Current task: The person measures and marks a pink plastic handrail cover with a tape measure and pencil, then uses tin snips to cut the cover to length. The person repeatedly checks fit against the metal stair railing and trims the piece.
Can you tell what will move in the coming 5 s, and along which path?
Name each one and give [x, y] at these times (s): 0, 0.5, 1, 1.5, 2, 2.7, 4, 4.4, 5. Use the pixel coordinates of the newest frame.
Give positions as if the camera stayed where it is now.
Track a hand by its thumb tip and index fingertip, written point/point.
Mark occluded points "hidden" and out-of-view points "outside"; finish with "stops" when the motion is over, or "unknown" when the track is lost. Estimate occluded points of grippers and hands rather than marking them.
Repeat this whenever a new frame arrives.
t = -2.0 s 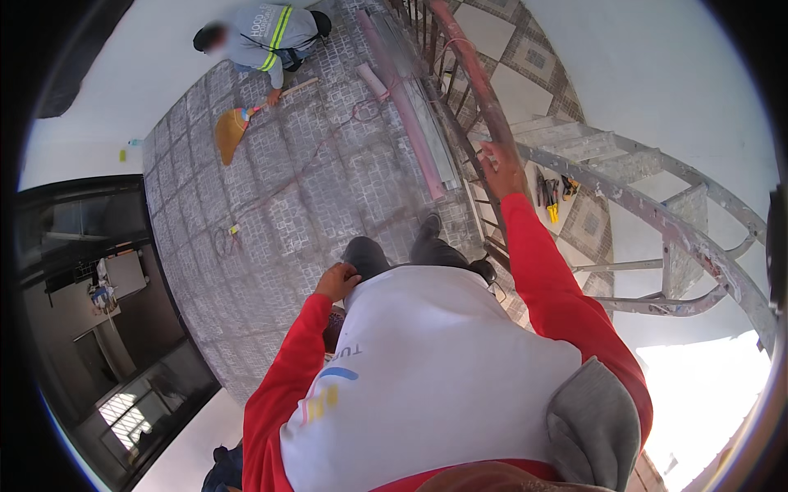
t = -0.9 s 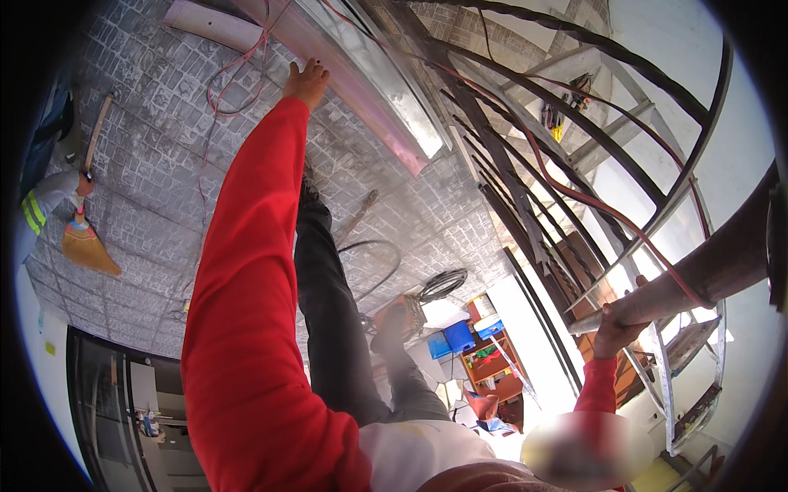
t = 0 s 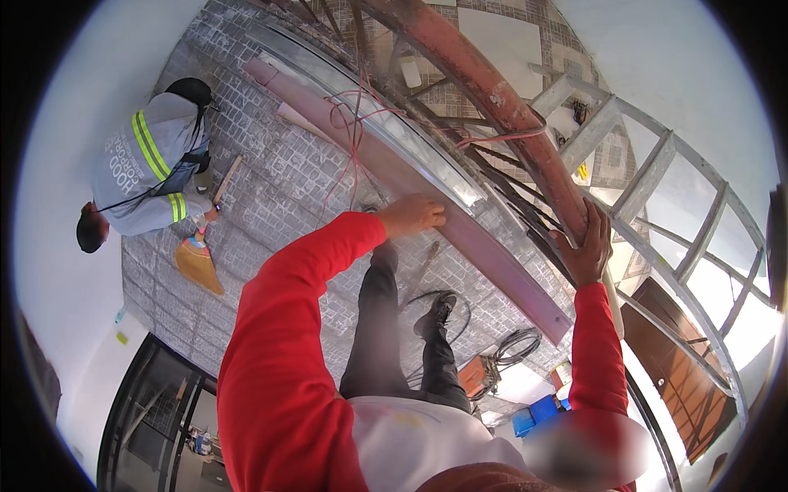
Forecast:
long pink handrail cover: [412, 191] [421, 242] [385, 240] [510, 388] [577, 403] outside [628, 362] [641, 337] [675, 328]
left hand: [431, 228]/[439, 220] [396, 224]/[407, 218] [416, 235]/[425, 226] [530, 366]/[531, 361] [503, 303]/[497, 302] [510, 367]/[528, 341] [604, 389]/[596, 384] [628, 359]/[623, 353] [681, 301]/[677, 298]
right hand: [554, 232]/[588, 199] [531, 309]/[543, 262] [560, 340]/[565, 340] [642, 444]/[647, 443] [631, 430]/[636, 430] outside [589, 407]/[591, 404] [641, 359]/[641, 355] [635, 328]/[631, 327]

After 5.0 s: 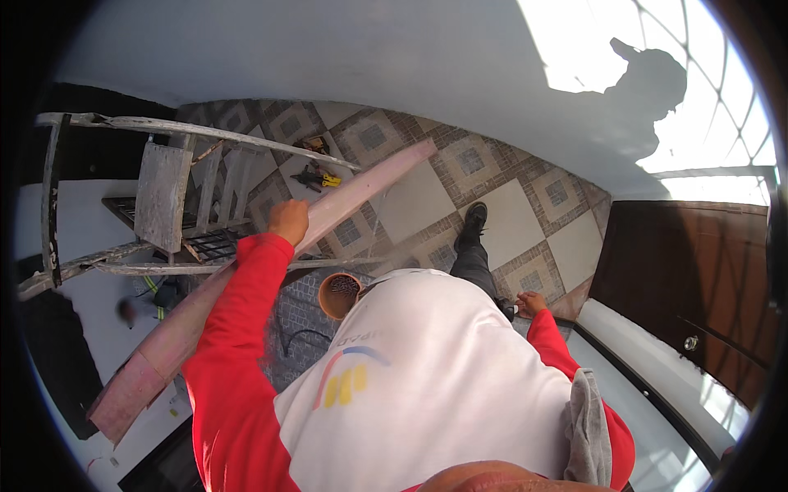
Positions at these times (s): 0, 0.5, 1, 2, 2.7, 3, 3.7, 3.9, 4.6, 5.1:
long pink handrail cover: [265, 250] [244, 141] [180, 91] [125, 177] [165, 254] [184, 261] [188, 215] [191, 204] [234, 168] [240, 167]
left hand: [303, 209]/[303, 210] [326, 105]/[322, 108] [248, 48]/[244, 52] [148, 134]/[146, 139] [164, 202]/[166, 207] [176, 213]/[178, 218] [166, 196]/[169, 197] [165, 189]/[169, 190] [200, 171]/[203, 171] [208, 172]/[212, 172]
right hand: [520, 287]/[520, 289] [489, 128]/[488, 126] [469, 80]/[465, 83] [463, 22]/[470, 29] outside outside [194, 81]/[200, 82] [169, 110]/[175, 110] [151, 98]/[154, 96] [144, 99]/[146, 96]

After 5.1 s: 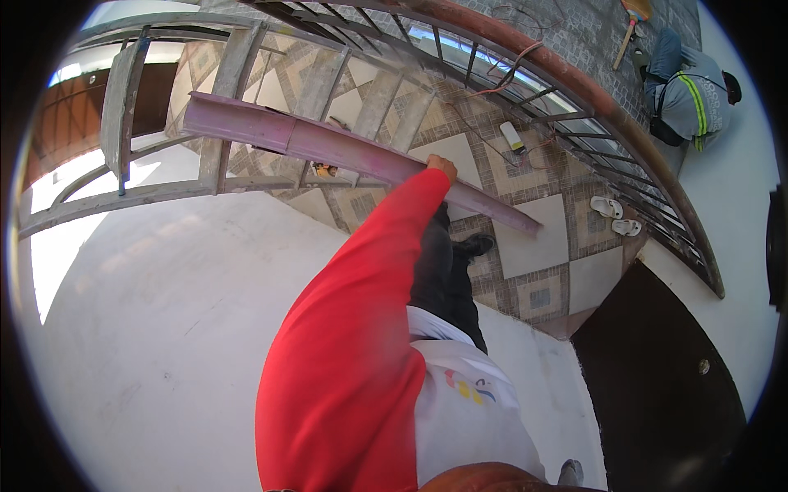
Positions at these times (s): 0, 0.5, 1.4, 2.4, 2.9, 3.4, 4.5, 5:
long pink handrail cover: [376, 161] [383, 161] [430, 189] [430, 189] [367, 161] [360, 153] [333, 131] [338, 134]
black tape measure with green blade: hidden hidden [375, 216] [325, 217] [286, 235] [289, 256] stops
left hand: [446, 178]/[445, 177] [462, 203]/[468, 187] [394, 254]/[404, 229] [364, 249]/[355, 244] [291, 281]/[295, 273] [245, 268]/[253, 266] [248, 275]/[258, 271] [242, 283]/[249, 277]
right hand: [521, 396]/[520, 395] [516, 367]/[514, 364] [554, 315]/[551, 312] [469, 281]/[466, 274] [395, 175]/[397, 148] [397, 152]/[395, 144] [360, 163]/[363, 109] [383, 168]/[376, 115]

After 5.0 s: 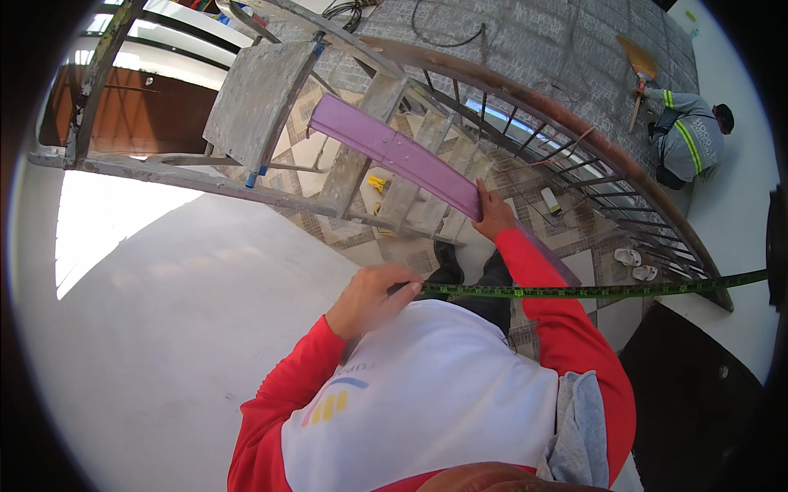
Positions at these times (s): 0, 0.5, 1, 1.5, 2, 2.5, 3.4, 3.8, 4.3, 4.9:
long pink handrail cover: [449, 187] [544, 181] [529, 140] [485, 144] [494, 146] [501, 146] stops
black tape measure with green blade: [399, 290] [427, 285] [402, 275] [405, 257] [427, 248] [437, 237] [384, 249] [347, 275] [340, 219] [366, 213]
left hand: [415, 287]/[416, 285] [439, 286]/[442, 282] [417, 276]/[421, 272] [421, 253]/[423, 247] [444, 243]/[443, 235] [453, 232]/[450, 230] [398, 245]/[395, 244] [362, 271]/[358, 276] [353, 224]/[345, 222] [391, 219]/[381, 214]
right hand: [475, 220]/[480, 176] [584, 232]/[573, 172] [496, 151]/[465, 119] [478, 172]/[441, 129] [468, 181]/[446, 129] [482, 176]/[462, 132] [491, 175]/[488, 118] [543, 201]/[574, 153] [626, 245]/[618, 234] [647, 280]/[642, 271]

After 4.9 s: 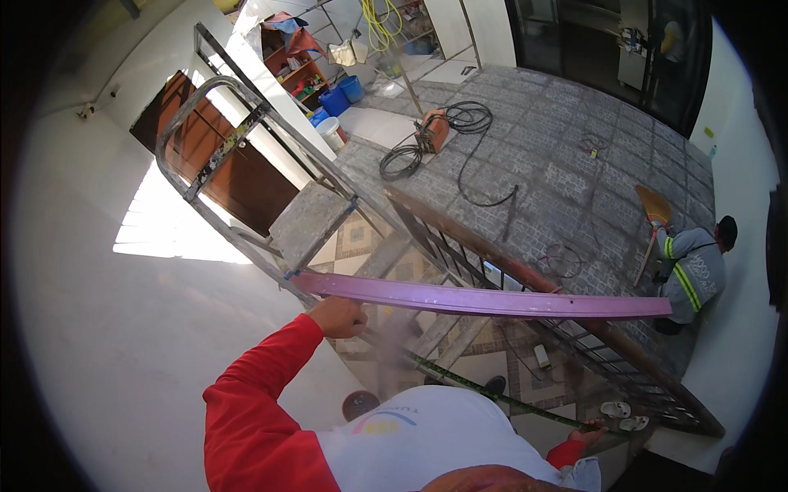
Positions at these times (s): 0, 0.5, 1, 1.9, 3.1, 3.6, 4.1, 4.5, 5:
black tape measure with green blade: [355, 325] [388, 356] [439, 363] [519, 397] [514, 426] [514, 421] [516, 419] [518, 416] [512, 412]
left hand: [362, 330]/[358, 326] [394, 361]/[403, 351] [447, 370]/[455, 356] [515, 391]/[517, 391] [500, 426]/[498, 419] [502, 421]/[502, 414] [511, 414]/[511, 409] [509, 412]/[514, 405] [506, 410]/[510, 402]
right hand: [610, 425]/[605, 417] [682, 392]/[677, 387] [556, 365]/[553, 362] [523, 397]/[527, 377] [510, 423]/[512, 417] [522, 413]/[511, 413] [529, 405]/[514, 406] [534, 401]/[518, 406] [513, 397]/[509, 406]

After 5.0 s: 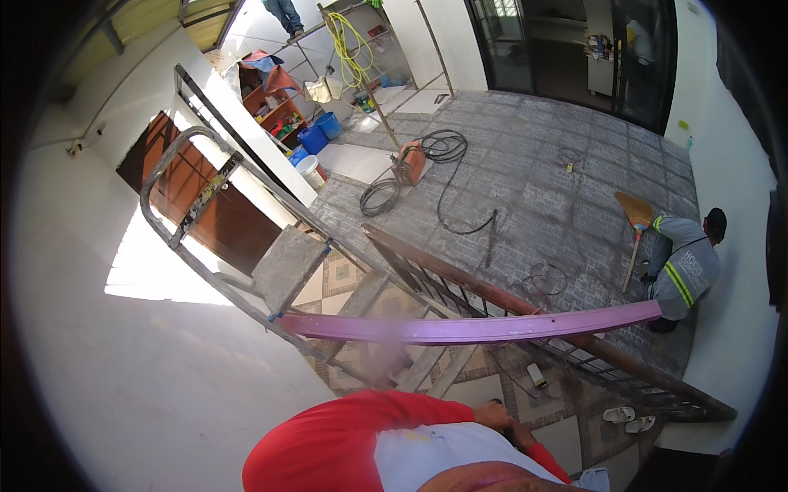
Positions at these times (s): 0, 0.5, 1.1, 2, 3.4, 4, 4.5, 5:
black tape measure with green blade: [507, 433] [509, 430] [504, 438] [513, 450] hidden hidden hidden hidden
left hand: [499, 432]/[502, 424] [499, 432]/[504, 423] [500, 432]/[501, 427] [468, 409]/[464, 405] [397, 446]/[399, 449] [397, 430]/[400, 432] [393, 382]/[395, 384] [407, 393]/[410, 396]
right hand: [505, 419]/[503, 428] [515, 420]/[507, 427] [517, 421]/[503, 425] [539, 431]/[533, 433] [535, 409]/[537, 407] [437, 403]/[440, 399] [452, 417]/[461, 416] [479, 426]/[492, 429]

